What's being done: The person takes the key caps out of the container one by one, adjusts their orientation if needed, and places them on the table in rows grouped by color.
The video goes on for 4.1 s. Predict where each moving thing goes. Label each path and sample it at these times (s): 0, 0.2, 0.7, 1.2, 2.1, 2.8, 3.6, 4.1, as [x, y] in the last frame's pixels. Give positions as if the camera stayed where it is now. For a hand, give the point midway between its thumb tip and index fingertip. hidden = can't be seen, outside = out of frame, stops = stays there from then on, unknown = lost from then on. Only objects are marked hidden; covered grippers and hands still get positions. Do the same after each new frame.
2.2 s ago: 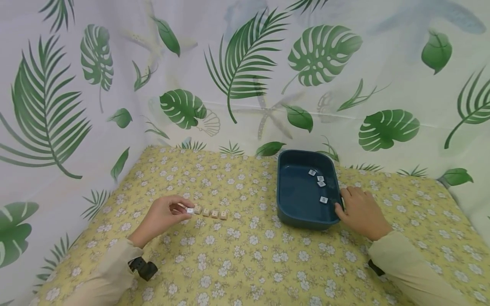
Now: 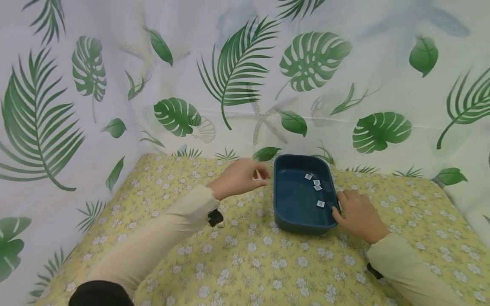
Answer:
white key cap: [321, 204] [321, 204] [321, 204] [321, 204] [318, 189] [293, 197] [241, 209] [223, 215]
left hand: [274, 180] [309, 178] [325, 188] [324, 199] [320, 190] [301, 195] [253, 205] [236, 209]

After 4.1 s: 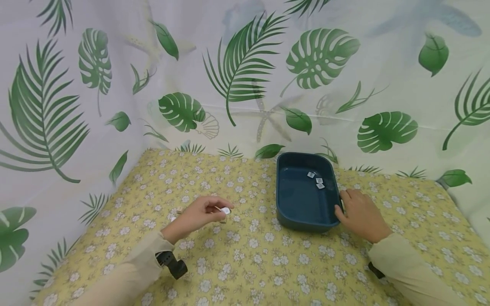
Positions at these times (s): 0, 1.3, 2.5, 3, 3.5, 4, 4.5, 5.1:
white key cap: [226, 211] [192, 222] [192, 224] stops
left hand: [239, 206] [207, 217] [207, 219] [237, 190] [305, 169] [323, 173] [321, 181] [324, 187]

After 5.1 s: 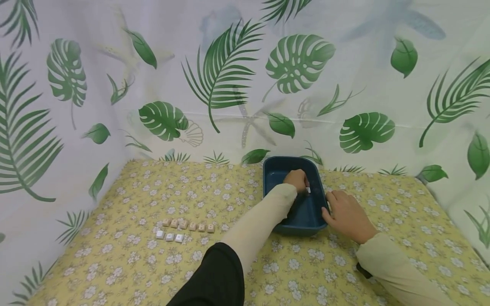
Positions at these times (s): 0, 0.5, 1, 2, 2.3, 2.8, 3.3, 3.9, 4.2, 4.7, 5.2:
white key cap: [309, 190] [304, 174] [295, 175] [245, 210] [239, 214] [227, 213] [216, 216] [202, 225] [196, 227] [187, 234] [188, 236]
left hand: [311, 188] [308, 174] [300, 175] [257, 206] [250, 208] [239, 206] [231, 210] [218, 221] [211, 223] [203, 228] [204, 232]

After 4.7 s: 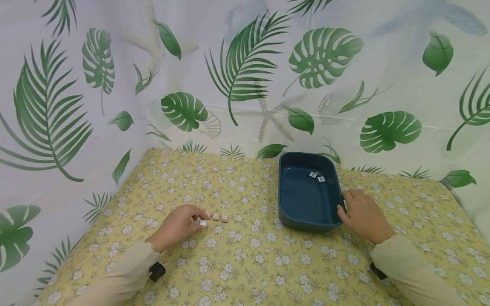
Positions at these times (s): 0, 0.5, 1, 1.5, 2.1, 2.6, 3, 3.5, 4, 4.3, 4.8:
white key cap: [313, 174] [313, 174] [313, 174] [313, 174] [313, 174] [313, 174] [316, 173] [319, 170] [323, 168] [312, 182] [289, 204]
left hand: [218, 219] [219, 222] [218, 222] [229, 175] [317, 159] [319, 168] [317, 171] [318, 168] [327, 168] [318, 182] [296, 199]

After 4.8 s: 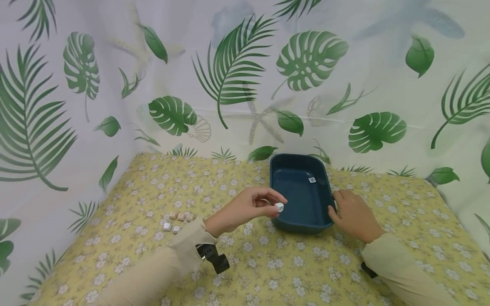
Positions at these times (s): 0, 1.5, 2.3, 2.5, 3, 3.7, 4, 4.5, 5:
white key cap: [279, 207] [236, 224] [223, 231] [218, 231] [214, 232] [204, 223] [206, 230] [205, 232] [206, 234]
left hand: [286, 201] [248, 220] [235, 227] [230, 227] [229, 227] [218, 222] [218, 227] [218, 229] [222, 204]

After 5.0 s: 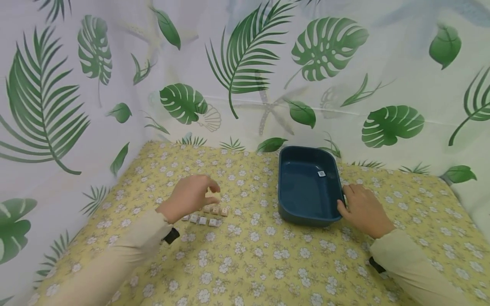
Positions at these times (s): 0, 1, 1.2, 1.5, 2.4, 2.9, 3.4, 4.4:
white key cap: [322, 173] [322, 173] [320, 174] [318, 174] [309, 176] [268, 209] [245, 216] [217, 229]
left hand: [231, 195] [326, 167] [326, 171] [325, 172] [316, 176] [279, 202] [256, 209] [231, 225]

